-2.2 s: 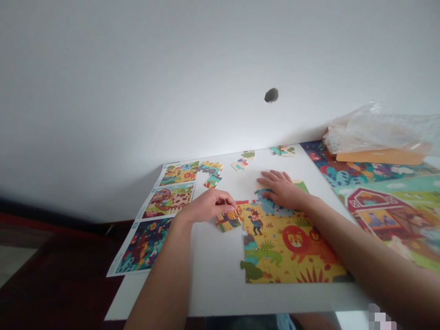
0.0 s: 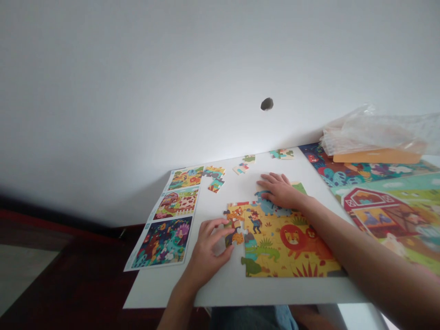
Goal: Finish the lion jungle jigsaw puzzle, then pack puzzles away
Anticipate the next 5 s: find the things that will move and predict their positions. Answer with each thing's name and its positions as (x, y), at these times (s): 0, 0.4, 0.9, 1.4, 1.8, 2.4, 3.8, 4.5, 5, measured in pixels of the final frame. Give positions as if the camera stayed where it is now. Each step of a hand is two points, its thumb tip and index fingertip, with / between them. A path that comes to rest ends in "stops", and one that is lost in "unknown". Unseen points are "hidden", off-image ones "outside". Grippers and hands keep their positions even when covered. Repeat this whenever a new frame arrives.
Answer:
orange and brown puzzle piece: (234, 235) (236, 233) (235, 235) (236, 236) (236, 249) (235, 196) (241, 184) stops
teal and red puzzle piece: (216, 185) (216, 185) (216, 185) (216, 185) (216, 185) (216, 185) (227, 189) (241, 204) (239, 216)
left hand: (227, 244)/(233, 233) (229, 243)/(240, 236) (227, 246)/(240, 239) (231, 247)/(240, 237) (232, 255)/(241, 238) (236, 202)/(238, 189) (225, 187)/(223, 185) (239, 203)/(239, 201) (240, 206)/(244, 205)

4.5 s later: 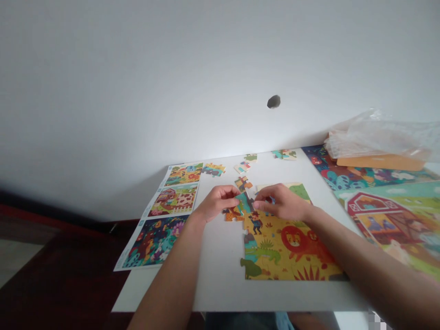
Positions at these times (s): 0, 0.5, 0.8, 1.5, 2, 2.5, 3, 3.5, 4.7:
orange and brown puzzle piece: (243, 183) (243, 183) (243, 183) (243, 183) (243, 183) (243, 183) (237, 179) (235, 179) (231, 178)
teal and red puzzle piece: (243, 204) (241, 217) (236, 219) (224, 193) (222, 186) (221, 183) hidden hidden (212, 184)
green and turquoise puzzle piece: (279, 154) (279, 154) (279, 154) (279, 154) (279, 154) (274, 161) (262, 168) stops
cream, teal and olive puzzle piece: (291, 154) (291, 154) (291, 154) (291, 154) (291, 154) (285, 161) (281, 165) (278, 168) (247, 190)
left hand: (241, 203)/(240, 201) (243, 207)/(246, 205) (239, 210)/(238, 209) (223, 187)/(226, 185) (220, 186)/(220, 180) (242, 200)/(247, 195) (244, 204)/(245, 191) (241, 201)/(242, 189) (240, 186)/(243, 182)
right hand: (255, 206)/(258, 209) (252, 216)/(266, 218) (254, 220)/(258, 223) (258, 222)/(258, 223) (265, 189)/(263, 192) (278, 165)/(276, 159) (264, 175)/(265, 169) (278, 172)/(276, 162) (255, 194)/(257, 197)

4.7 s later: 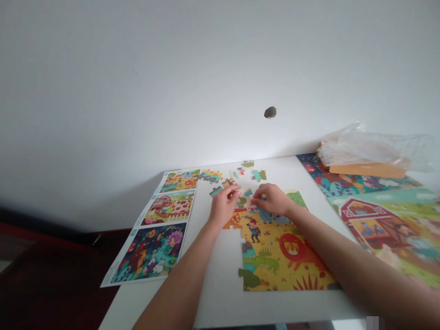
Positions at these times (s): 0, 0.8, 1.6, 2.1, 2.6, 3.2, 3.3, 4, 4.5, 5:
green and turquoise puzzle piece: (258, 175) (258, 175) (258, 175) (258, 175) (258, 175) (253, 182) (251, 183) (247, 189) stops
cream, teal and olive puzzle piece: (245, 196) (248, 199) (248, 200) (242, 197) (238, 193) (231, 193) (229, 193) hidden hidden hidden
left hand: (238, 192)/(241, 188) (247, 203)/(253, 200) (244, 207)/(252, 200) (237, 200)/(244, 195) (235, 197)/(240, 193) (224, 199)/(234, 192) (223, 199)/(232, 192) (237, 200)/(243, 197) stops
right hand: (253, 200)/(255, 203) (263, 185)/(262, 192) (263, 185)/(262, 192) (263, 186)/(263, 192) (260, 188)/(260, 179) (266, 186)/(257, 184) (266, 187)/(255, 185) (255, 194)/(249, 188) (254, 198)/(247, 184) (257, 196)/(249, 183)

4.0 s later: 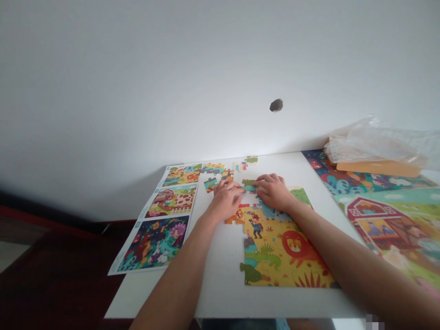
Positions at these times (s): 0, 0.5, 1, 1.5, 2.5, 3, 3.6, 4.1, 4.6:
green and turquoise puzzle piece: (250, 185) (249, 186) (248, 187) (246, 190) (235, 244) (235, 237) (237, 239) (233, 235) (248, 192)
left hand: (240, 196)/(246, 193) (241, 196)/(246, 196) (243, 196)/(244, 195) (245, 196)/(245, 188) (227, 258)/(238, 243) (226, 253)/(239, 238) (231, 253)/(245, 239) (229, 243)/(232, 221) (213, 172)/(217, 167)
right hand: (258, 191)/(252, 184) (257, 195)/(250, 180) (260, 193)/(252, 179) (267, 193)/(255, 179) (267, 190)/(258, 181) (266, 190)/(257, 182) (266, 190)/(257, 184) (251, 200)/(244, 195) (251, 190)/(251, 189)

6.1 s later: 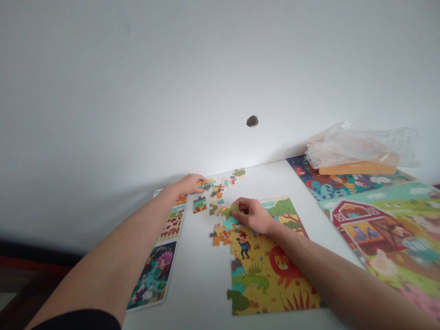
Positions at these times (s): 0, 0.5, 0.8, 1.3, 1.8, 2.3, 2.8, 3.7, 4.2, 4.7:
green and turquoise puzzle piece: (230, 216) (232, 216) (233, 213) (242, 208) (226, 248) (207, 273) (205, 313) (199, 328) (222, 321) (222, 319)
yellow and teal hippo puzzle section: (205, 184) (198, 187) (199, 226) (215, 274) (220, 274) stops
left hand: (203, 191)/(206, 182) (200, 192)/(200, 184) (197, 237)/(205, 220) (209, 287)/(221, 261) (211, 293)/(218, 267) (193, 274)/(197, 257) (203, 299)/(200, 283) outside outside outside/(229, 323)
right hand: (233, 214)/(233, 212) (233, 213)/(234, 212) (236, 210)/(237, 208) (243, 206)/(244, 203) (228, 246)/(226, 242) (226, 257)/(222, 257) (231, 262)/(225, 256) stops

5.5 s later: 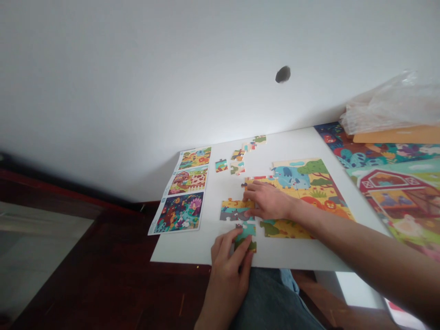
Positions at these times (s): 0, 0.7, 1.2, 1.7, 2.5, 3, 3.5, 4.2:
green and turquoise puzzle piece: (245, 237) (246, 236) (246, 236) (247, 233) stops
left hand: (247, 251)/(253, 239) (246, 251)/(252, 238) (247, 251)/(252, 237) (239, 230)/(246, 212) (244, 228)/(250, 209) (244, 228)/(249, 209) (244, 229)/(248, 209) (242, 228)/(242, 206)
right hand: (246, 215)/(246, 204) (253, 221)/(245, 211) (251, 219)/(241, 212) (267, 174)/(256, 171) (256, 200)/(258, 196) (260, 205)/(258, 197) (259, 207)/(256, 197) (257, 207)/(255, 198)

